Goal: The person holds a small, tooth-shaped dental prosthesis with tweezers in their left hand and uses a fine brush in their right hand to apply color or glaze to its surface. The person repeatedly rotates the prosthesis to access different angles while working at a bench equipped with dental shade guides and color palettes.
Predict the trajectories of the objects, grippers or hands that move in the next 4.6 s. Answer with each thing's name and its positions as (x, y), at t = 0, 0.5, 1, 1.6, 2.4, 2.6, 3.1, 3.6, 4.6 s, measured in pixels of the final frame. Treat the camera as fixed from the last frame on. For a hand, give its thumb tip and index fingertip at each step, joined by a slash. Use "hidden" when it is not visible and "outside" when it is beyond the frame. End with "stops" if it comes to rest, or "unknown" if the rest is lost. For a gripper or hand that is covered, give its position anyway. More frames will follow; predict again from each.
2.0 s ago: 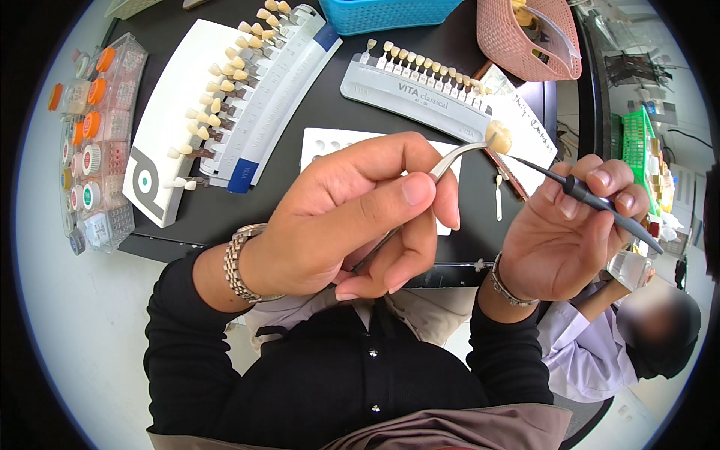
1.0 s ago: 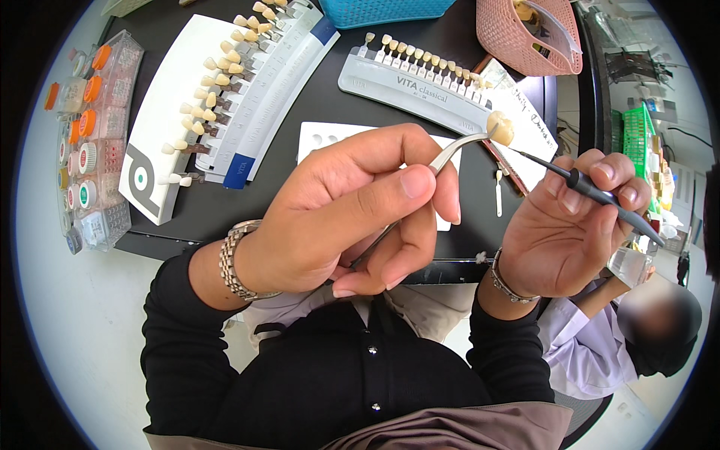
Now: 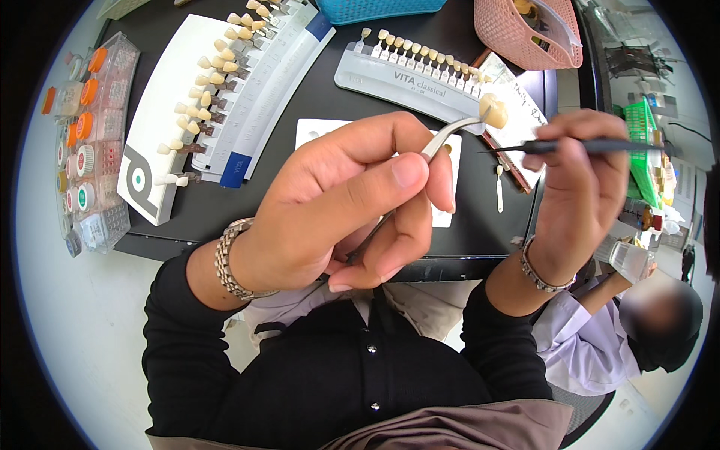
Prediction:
curved metal tweezers: (431, 150) (416, 133) (386, 100) (388, 99) (423, 134) (429, 144) (429, 145) (429, 144) hidden
tooth-shaped dental prosthesis: (493, 110) (473, 87) (433, 50) (432, 52) (475, 97) (482, 107) (483, 108) (483, 108) hidden
fine black brush: (579, 146) (526, 125) (520, 136) (504, 141) (590, 159) (584, 162) (582, 162) (586, 162) (505, 140)
left hand: (417, 147)/(426, 195) (401, 128)/(411, 177) (361, 100)/(395, 140) (362, 97)/(395, 136) (404, 135)/(420, 179) (411, 145)/(422, 190) stops
right hand: (568, 147)/(577, 128) (485, 146)/(490, 136) (468, 152)/(476, 137) (445, 155)/(454, 142) (615, 187)/(627, 162) (608, 185)/(623, 164) (604, 189)/(620, 163) (608, 188)/(622, 168) (439, 155)/(452, 144)

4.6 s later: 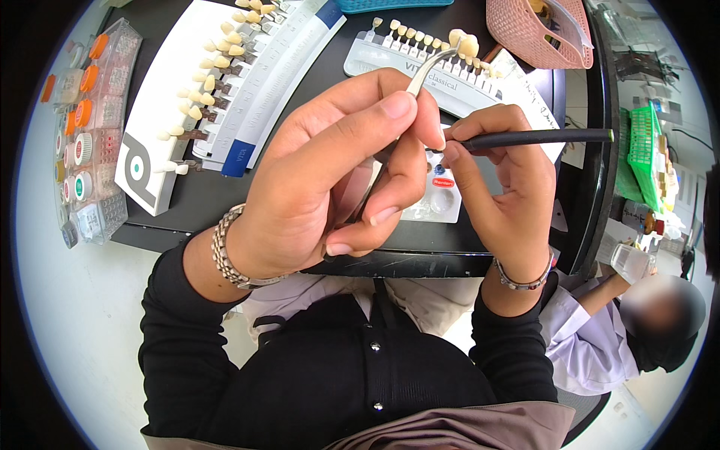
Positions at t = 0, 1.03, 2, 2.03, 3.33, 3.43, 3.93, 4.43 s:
curved metal tweezers: hidden (459, 152) (461, 152) (461, 152) (456, 151) (460, 150) (430, 110) (407, 86)
tooth-shaped dental prosthesis: hidden (520, 119) (522, 121) (522, 121) (516, 120) (518, 120) (479, 75) (449, 44)
fine black brush: (520, 137) (608, 198) (604, 192) (604, 193) (602, 188) (601, 187) (606, 146) (586, 144)
right hand: (452, 149)/(466, 138) (630, 231)/(641, 215) (625, 230)/(640, 214) (624, 229)/(640, 213) (624, 223)/(639, 200) (628, 224)/(640, 203) (629, 167)/(627, 148) (593, 147)/(595, 131)

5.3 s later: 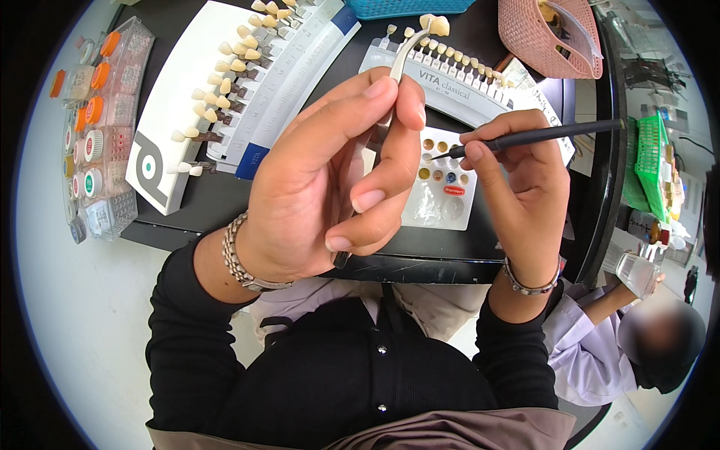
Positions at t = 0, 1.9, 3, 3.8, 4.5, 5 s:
fine black brush: (524, 137) (583, 155) (586, 159) (586, 160) (587, 165) (586, 174)
right hand: (477, 148)/(489, 136) (609, 181)/(615, 160) (607, 179)/(617, 162) (610, 178)/(622, 163) (611, 191)/(622, 168) (612, 192)/(626, 176)

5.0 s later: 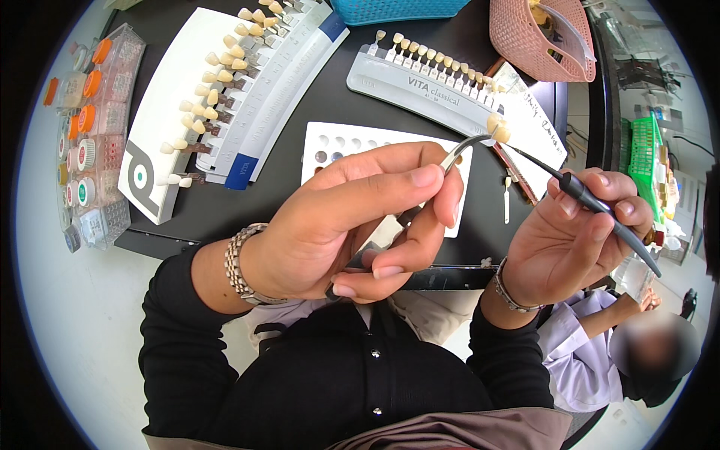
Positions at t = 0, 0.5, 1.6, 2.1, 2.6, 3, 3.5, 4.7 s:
right hand: (612, 221)/(628, 201) (605, 227)/(621, 204) (609, 230)/(628, 210) (606, 235)/(621, 211) (607, 237)/(622, 212) (612, 243)/(627, 215) stops

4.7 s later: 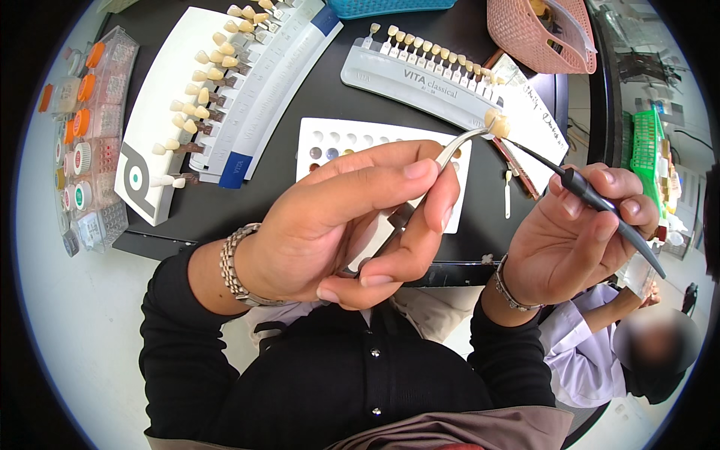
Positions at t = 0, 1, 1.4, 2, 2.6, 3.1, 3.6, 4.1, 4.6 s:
curved metal tweezers: (443, 159) (431, 161) (436, 197) (379, 124) (389, 110) (377, 114) (389, 119) (408, 128) (422, 151)
tooth-shaped dental prosthesis: (497, 124) (490, 121) (502, 154) (440, 50) (446, 43) (433, 40) (447, 49) (466, 70) (482, 96)
fine black brush: (587, 192) (608, 193) (609, 178) (613, 179) (572, 141) (519, 181) (514, 174) (622, 188) (589, 197)
left hand: (421, 155)/(424, 214) (405, 153)/(425, 220) (421, 196)/(411, 254) (357, 104)/(382, 173) (362, 93)/(386, 156) (359, 104)/(363, 163) (364, 107)/(386, 165) (382, 123)/(389, 184) (391, 141)/(418, 206)
right hand: (613, 230)/(628, 203) (633, 214)/(641, 197) (621, 184)/(630, 178) (637, 190)/(630, 178) (562, 143)/(578, 121) (469, 181)/(498, 154) (464, 180)/(492, 151) (638, 205)/(657, 181) (611, 228)/(636, 212)

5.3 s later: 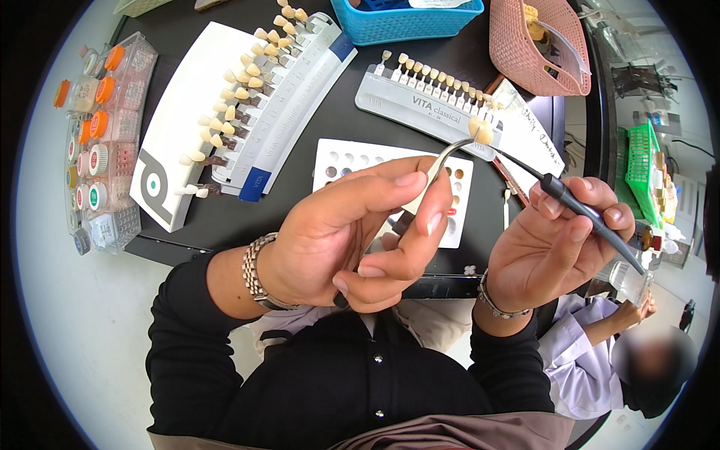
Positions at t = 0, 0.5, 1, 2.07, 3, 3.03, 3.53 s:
fine black brush: (570, 202) (571, 203) (572, 204) (572, 220) (574, 216) (574, 216) (581, 215)

